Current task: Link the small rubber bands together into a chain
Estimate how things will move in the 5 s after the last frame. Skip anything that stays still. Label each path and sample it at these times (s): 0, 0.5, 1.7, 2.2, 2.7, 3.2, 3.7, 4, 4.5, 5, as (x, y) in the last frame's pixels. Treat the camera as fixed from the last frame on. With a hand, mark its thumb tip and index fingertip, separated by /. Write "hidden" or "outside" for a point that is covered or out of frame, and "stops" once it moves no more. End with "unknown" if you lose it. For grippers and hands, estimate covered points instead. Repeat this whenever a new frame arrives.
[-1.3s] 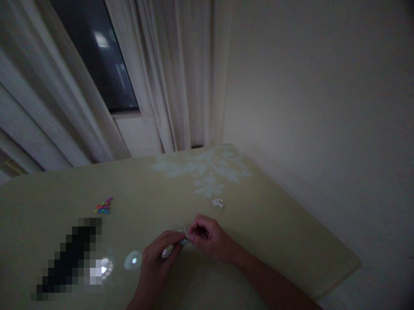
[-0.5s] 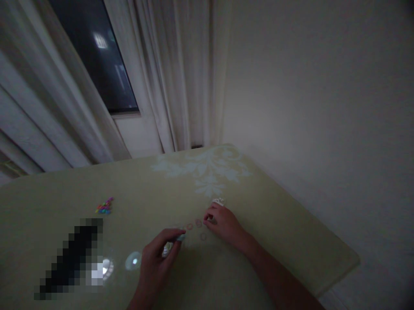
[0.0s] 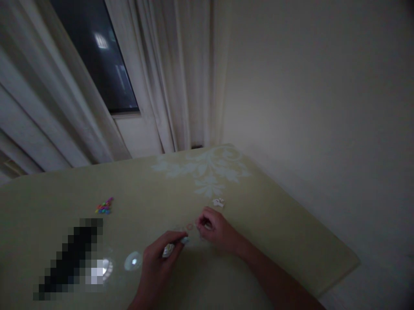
bunch of light blue rubber bands: (184, 240) (175, 233) hidden hidden (178, 231) stops
purple rubber band: (203, 237) (203, 237) (203, 237) (203, 234) (197, 237) hidden hidden hidden (178, 247) (179, 250)
left hand: (182, 241)/(186, 236) (174, 233)/(176, 230) (172, 232)/(180, 230) (173, 234)/(182, 227) (190, 244)/(197, 239) (185, 238)/(190, 237) (182, 234)/(176, 242) (181, 236)/(184, 230) (185, 239)/(174, 250) (188, 242)/(186, 251)
right hand: (197, 227)/(199, 228) (190, 231)/(191, 234) (198, 224)/(197, 223) (205, 231)/(204, 230) (200, 239)/(200, 238) (211, 219)/(212, 220) (211, 217)/(210, 219) (213, 225)/(214, 223) (213, 230)/(213, 230) (199, 234)/(199, 232)

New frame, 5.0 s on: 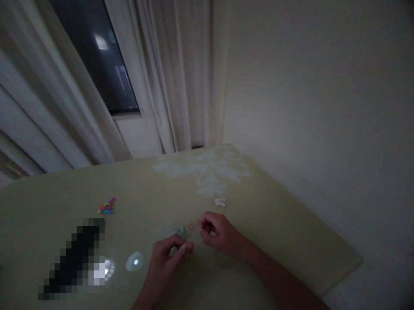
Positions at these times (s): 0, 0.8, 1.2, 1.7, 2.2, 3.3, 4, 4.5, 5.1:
dark pink rubber band: (200, 223) (199, 223) (200, 224) (201, 226) (192, 236) (184, 250) (181, 244) stops
left hand: (190, 242)/(189, 251) (186, 237)/(182, 242) (187, 237)/(188, 234) (189, 240)/(184, 243) (191, 239)/(192, 236) (190, 244)/(184, 250) (187, 236)/(185, 236) (187, 236)/(179, 247) (187, 236)/(180, 243)
right hand: (202, 234)/(202, 232) (199, 225)/(199, 225) (200, 228)/(200, 227) (202, 230)/(202, 231) (192, 237)/(193, 237) (195, 234)/(196, 234) (194, 231)/(194, 232) (195, 234)/(192, 229) (193, 229)/(194, 233)

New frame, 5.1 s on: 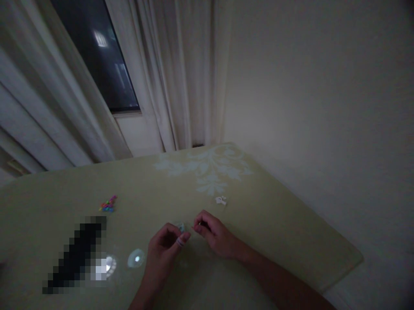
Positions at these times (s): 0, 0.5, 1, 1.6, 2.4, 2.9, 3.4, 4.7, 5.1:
purple rubber band: (179, 243) (182, 246) (176, 242) (180, 242) (179, 247) hidden hidden hidden (189, 242)
left hand: (187, 233)/(181, 241) (190, 238)/(189, 239) (184, 233)/(179, 237) (187, 235)/(186, 233) (188, 236)/(180, 245) (192, 244)/(182, 237) (195, 245)/(193, 238) (192, 242)/(191, 232) (190, 240)/(192, 232)
right hand: (194, 227)/(195, 230) (191, 233)/(193, 236) (191, 236)/(193, 239) (190, 240)/(191, 237) (183, 261)/(188, 236) (182, 270)/(178, 254) (185, 261)/(183, 248) (185, 256)/(182, 244) (186, 252)/(184, 239)

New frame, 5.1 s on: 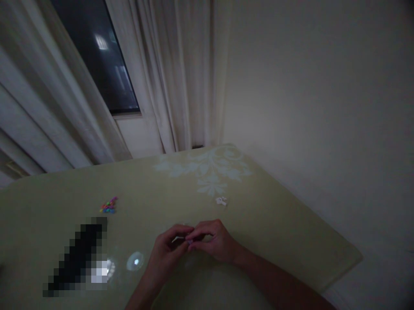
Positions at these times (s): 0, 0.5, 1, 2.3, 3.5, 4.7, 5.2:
purple rubber band: (190, 243) (190, 242) (191, 242) (182, 234) (189, 239) (190, 238) (191, 245)
left hand: (192, 240)/(193, 233) (192, 242)/(191, 234) (190, 239)/(186, 238) (184, 231)/(179, 236) (188, 238)/(184, 244) (188, 237)/(186, 239) (190, 239)/(188, 232)
right hand: (188, 253)/(185, 240) (187, 254)/(185, 241) (189, 249)/(186, 238) (189, 243)/(188, 232) (189, 245)/(187, 235) (188, 249)/(183, 233) (190, 257)/(182, 242)

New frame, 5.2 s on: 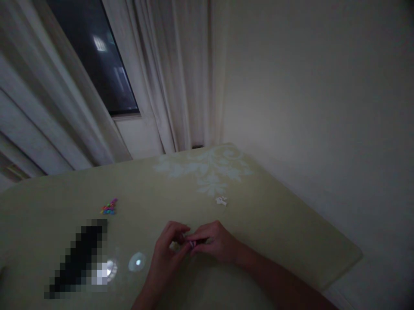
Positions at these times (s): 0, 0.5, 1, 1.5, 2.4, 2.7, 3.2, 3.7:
purple rubber band: (191, 245) (191, 243) (192, 242) (191, 241) (191, 239) (189, 236) hidden hidden
left hand: (191, 239)/(188, 231) (191, 238)/(188, 231) (189, 241)/(185, 245) (189, 239)/(188, 244) (190, 237)/(194, 235) (187, 235)/(190, 233) (168, 227)/(171, 228) (169, 230)/(175, 229)
right hand: (190, 256)/(183, 242) (188, 255)/(191, 239) (186, 255)/(197, 235) (187, 252)/(196, 242) (188, 245)/(192, 239) (188, 243)/(191, 236) (190, 235)/(193, 236) (221, 197)/(223, 188)

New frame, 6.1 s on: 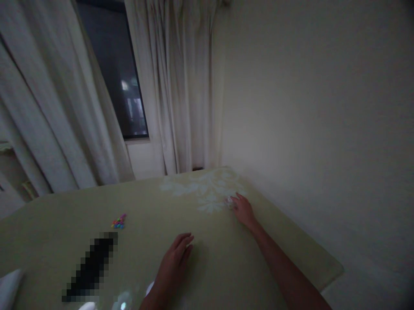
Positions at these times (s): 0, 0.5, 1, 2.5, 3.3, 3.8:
small clear plastic box: (230, 204) (232, 203) (232, 203) (232, 203) (206, 218) (192, 241)
clear lid with white label: (230, 201) (232, 199) (232, 199) (232, 199) (206, 214) (192, 236)
left hand: (189, 246)/(195, 239) (205, 249)/(210, 248) (198, 262)/(206, 258) (201, 260)/(206, 259) (190, 233)/(183, 222) (189, 251)/(188, 231)
right hand: (230, 204)/(227, 198) (192, 235)/(185, 243) (190, 237)/(180, 247) (188, 237)/(181, 247) (207, 227)/(205, 216) (195, 252)/(190, 238)

